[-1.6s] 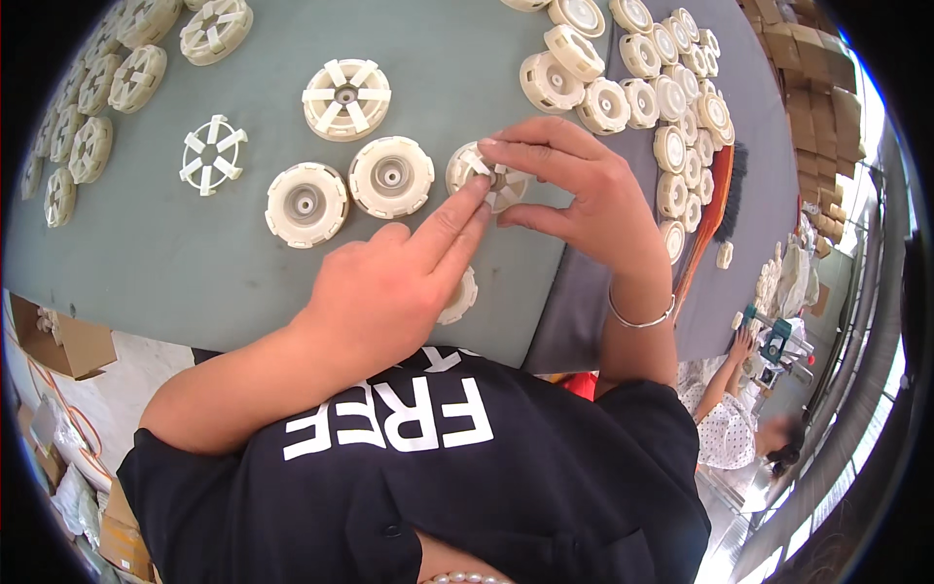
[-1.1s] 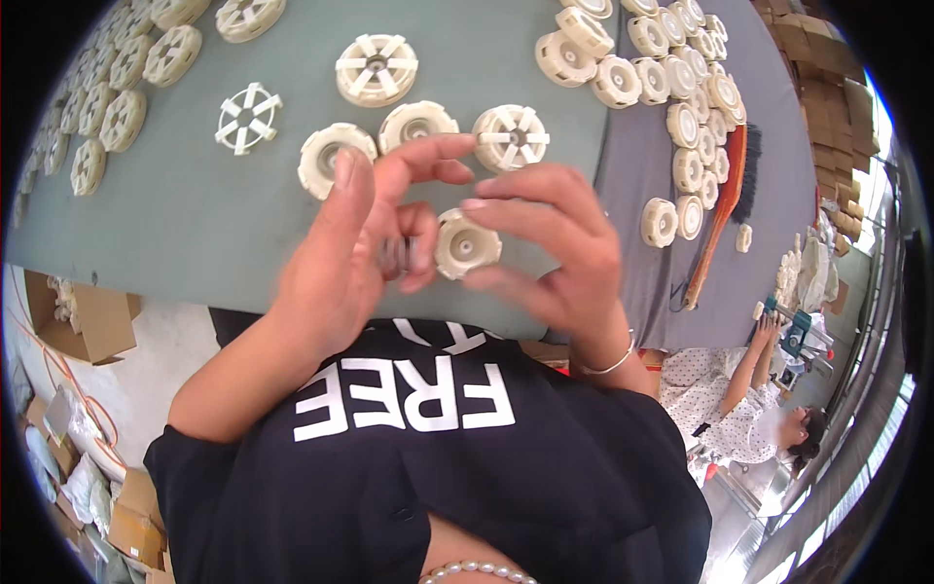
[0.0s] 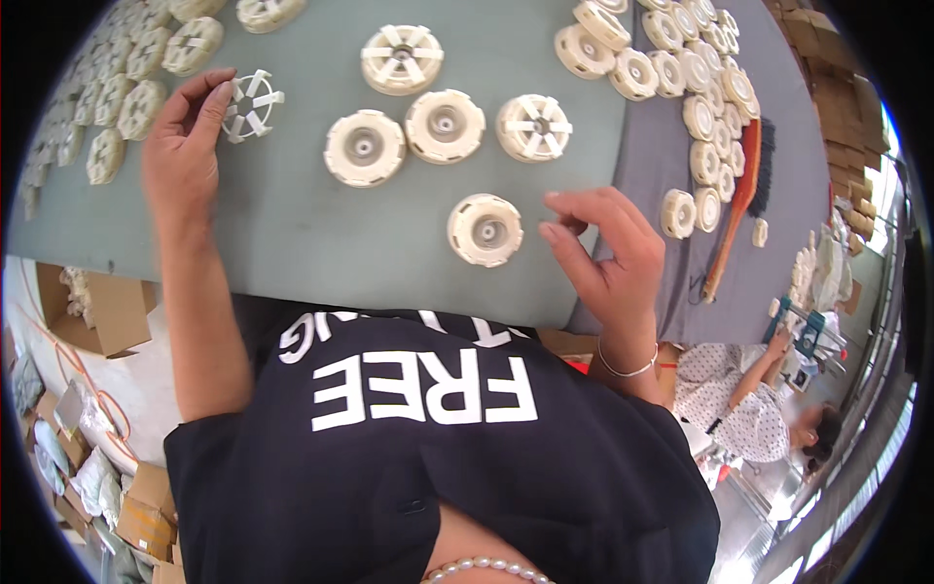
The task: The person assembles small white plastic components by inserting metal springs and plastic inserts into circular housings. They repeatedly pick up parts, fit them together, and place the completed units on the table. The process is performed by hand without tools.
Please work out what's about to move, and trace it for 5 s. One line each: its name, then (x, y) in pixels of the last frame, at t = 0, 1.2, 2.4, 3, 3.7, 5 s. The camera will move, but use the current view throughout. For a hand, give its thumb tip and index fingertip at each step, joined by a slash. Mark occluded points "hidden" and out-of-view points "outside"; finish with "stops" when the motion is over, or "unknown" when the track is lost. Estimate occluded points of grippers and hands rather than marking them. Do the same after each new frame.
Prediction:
round cream housing: (363, 147) (363, 152) (326, 56) (203, 76) stops
round cream housing with spoked insert: (401, 60) (401, 60) (286, 14) hidden hidden hidden
white spoked plastic insert: (250, 105) (363, 149) (327, 54) (201, 75) stops
left hand: (220, 88)/(225, 75) (353, 201)/(339, 113) (336, 86)/(335, 24) outside (180, 51)/(189, 30) (197, 43)/outside
right hand: (543, 226)/(553, 200) (403, 187)/(366, 116) (476, 284)/(453, 173) outside unknown

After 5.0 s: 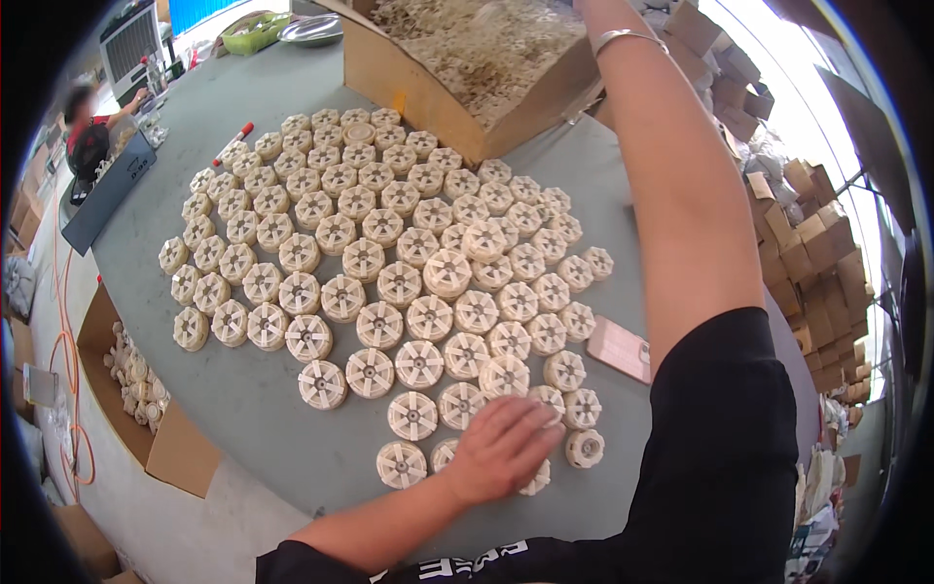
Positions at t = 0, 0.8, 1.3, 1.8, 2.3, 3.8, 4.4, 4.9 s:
round cream housing: (637, 559) (637, 559) (628, 543) (614, 549) (615, 549) (568, 527) (519, 517) (519, 517)
white spoked plastic insert: hidden hidden (664, 513) (655, 536) (651, 542) (565, 526) (520, 517) (520, 517)
bunch of white spoked inserts: hidden (680, 465) (665, 453) (665, 453) (665, 453) (665, 453) (662, 498) (665, 507)
green woven sack of springs: (712, 403) (712, 403) (712, 403) (712, 403) (712, 403) (712, 403) (666, 327) (670, 265)
left hand: (537, 449)/(562, 428) (589, 520)/(608, 507) (603, 549)/(624, 517) (581, 559)/(610, 525) (588, 562)/(608, 528) (603, 535)/(628, 516) (657, 508)/(662, 459) (660, 505)/(659, 481)
right hand: outside (652, 494)/(688, 459) (672, 512)/(682, 495) (655, 560)/(666, 539) (644, 553)/(656, 525) (658, 457)/(675, 438) (674, 332)/(674, 310) (658, 262)/(659, 243)

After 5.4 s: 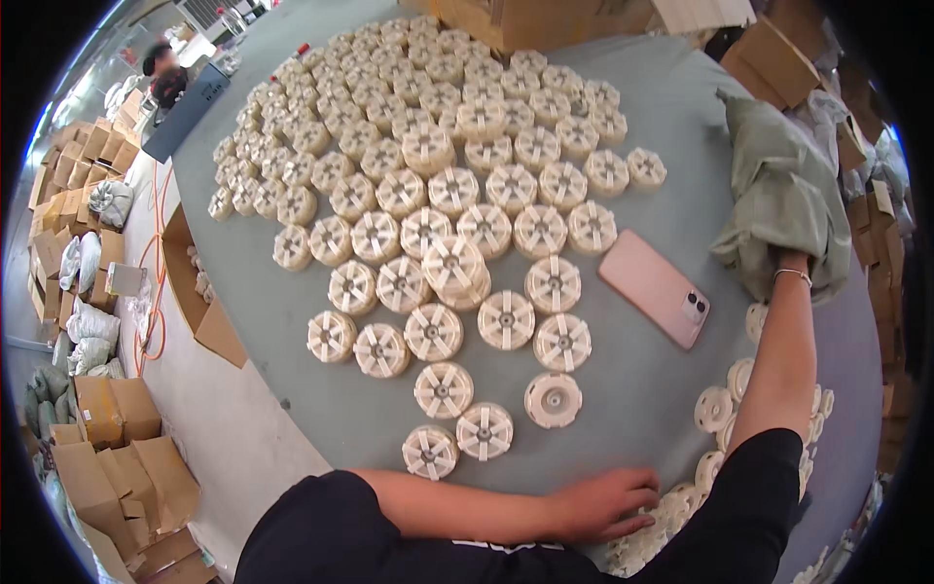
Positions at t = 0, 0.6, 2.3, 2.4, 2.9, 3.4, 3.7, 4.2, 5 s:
bunch of white spoked inserts: (647, 537) (647, 537) (649, 454) (668, 396) (645, 448) stops
green woven sack of springs: (784, 197) (781, 234) (759, 435) stops
bunch of metal springs: hidden hidden (742, 540) (723, 531) (612, 583) (587, 576) (677, 534) (555, 577) (556, 549)
round cream housing: hidden hidden outside outside outside (598, 582) (594, 561) (568, 566) (556, 541)
left hand: (644, 524)/(651, 505) (638, 514)/(649, 498) (624, 471)/(646, 455) (654, 406)/(680, 382) (587, 504)/(628, 487) (583, 564)/(600, 555) (569, 561)/(599, 548) (534, 577)/(578, 533) (540, 554)/(581, 525)
right hand: (771, 220)/(777, 204) (778, 256)/(783, 242) (738, 532)/(745, 527) (721, 523)/(731, 517) (612, 579)/(629, 580) (583, 574)/(602, 563) (667, 526)/(674, 527) (536, 572)/(554, 566) (543, 558)/(558, 542)

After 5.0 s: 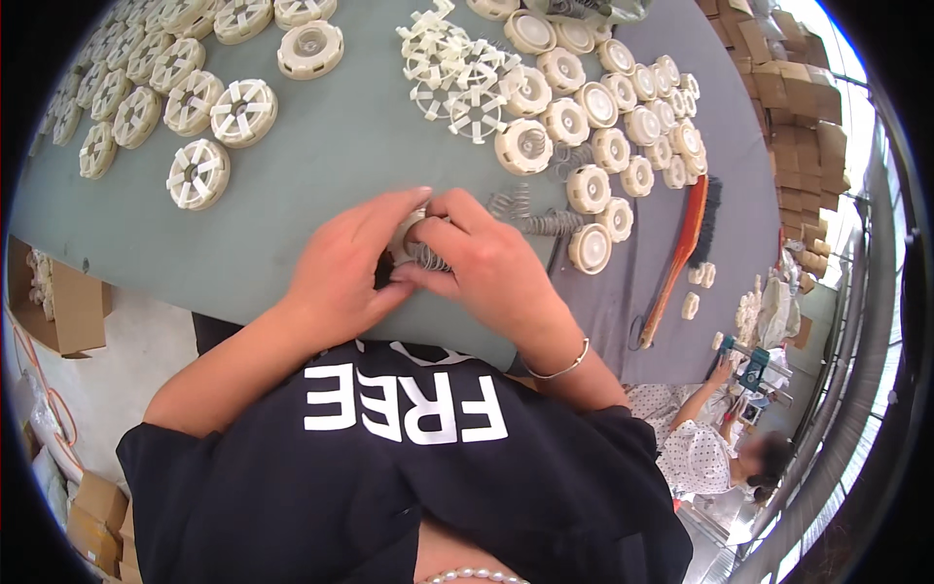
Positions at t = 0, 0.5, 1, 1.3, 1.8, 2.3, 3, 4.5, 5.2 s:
bunch of metal springs: (428, 258) (547, 189) (567, 198) (510, 189) (546, 203) (583, 220) (556, 229) (520, 283) (504, 248)
round cream housing: (412, 234) (378, 229) stops
round cream housing: (524, 146) (503, 187) (481, 191) (464, 176) (445, 173) stops
left hand: (411, 273)/(428, 191) (399, 207)/(421, 134) (485, 237)/(506, 157) (448, 212)/(497, 144) (414, 196)/(450, 139) (449, 20)/(435, 6) (495, 89)/(505, 52) (524, 280)/(509, 311) (521, 262)/(514, 262)
right hand: (413, 270)/(417, 235) (520, 184)/(522, 167) (530, 177)/(541, 161) (488, 191)/(491, 175) (456, 193)/(458, 173) (590, 209)/(602, 220) (577, 193)/(606, 167) (542, 306)/(568, 286) (529, 275)/(552, 254)

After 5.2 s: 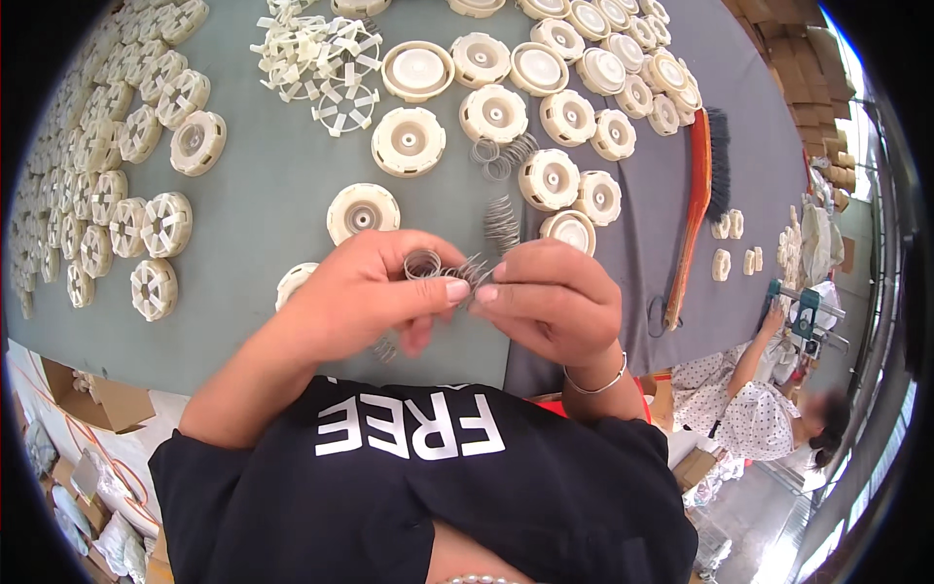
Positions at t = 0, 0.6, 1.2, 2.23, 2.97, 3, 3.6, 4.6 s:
bunch of metal springs: (455, 273) (459, 274) (433, 300) (446, 322) (438, 284) (437, 282) (428, 245) (389, 194)
round cream housing: (568, 234) (568, 234) (568, 234) (568, 234) (526, 245) (524, 242) (458, 331) (458, 331)
metal coil spring: hidden hidden hidden (629, 246) (561, 180) (552, 177) (552, 177) hidden
left hand: (463, 293)/(464, 288) (449, 288)/(467, 275) (440, 331)/(460, 266) (466, 346)/(475, 324) (492, 292)/(514, 245) (495, 287)/(514, 240) (427, 263)/(461, 200) (378, 193)/(399, 146)
right hand: (477, 304)/(485, 281) (488, 298)/(496, 265) (472, 324)/(476, 277) (608, 254)/(630, 239) (552, 196)/(573, 166) (556, 197)/(579, 164) (471, 305)/(470, 249) (545, 161)/(549, 146)

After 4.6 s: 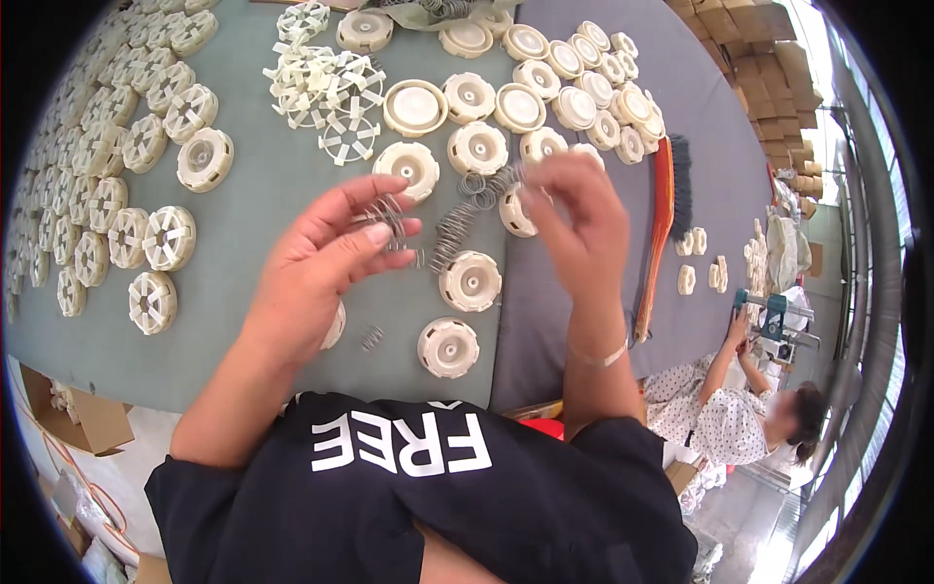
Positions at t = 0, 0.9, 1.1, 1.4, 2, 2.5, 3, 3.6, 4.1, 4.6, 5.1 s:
bunch of metal springs: (384, 222) (315, 158) (330, 169) (356, 177) hidden hidden (247, 176) hidden hidden hidden hidden
round cream housing: (414, 107) (414, 107) (414, 107) (414, 107) (425, 108) (277, 174) (271, 169) (272, 178) (237, 223) (257, 277) (253, 272)
left hand: (380, 221)/(397, 178) (292, 154)/(315, 128) (298, 168)/(327, 134) (342, 201)/(342, 150) (395, 132)/(423, 94) (293, 167)/(298, 146) (185, 62)/(308, 93) (125, 347)/(78, 263) (101, 217)/(40, 195) (260, 293)/(232, 235) (275, 312)/(234, 239)
right hand: (524, 194)/(528, 181) (430, 200)/(441, 169) (408, 184)/(414, 156) (370, 202)/(370, 154) (506, 86)/(502, 69) (449, 111)/(451, 74) (262, 197)/(248, 142) (292, 202)/(280, 177) (251, 256)/(254, 216) (295, 193)/(286, 181) (286, 249)/(278, 217)

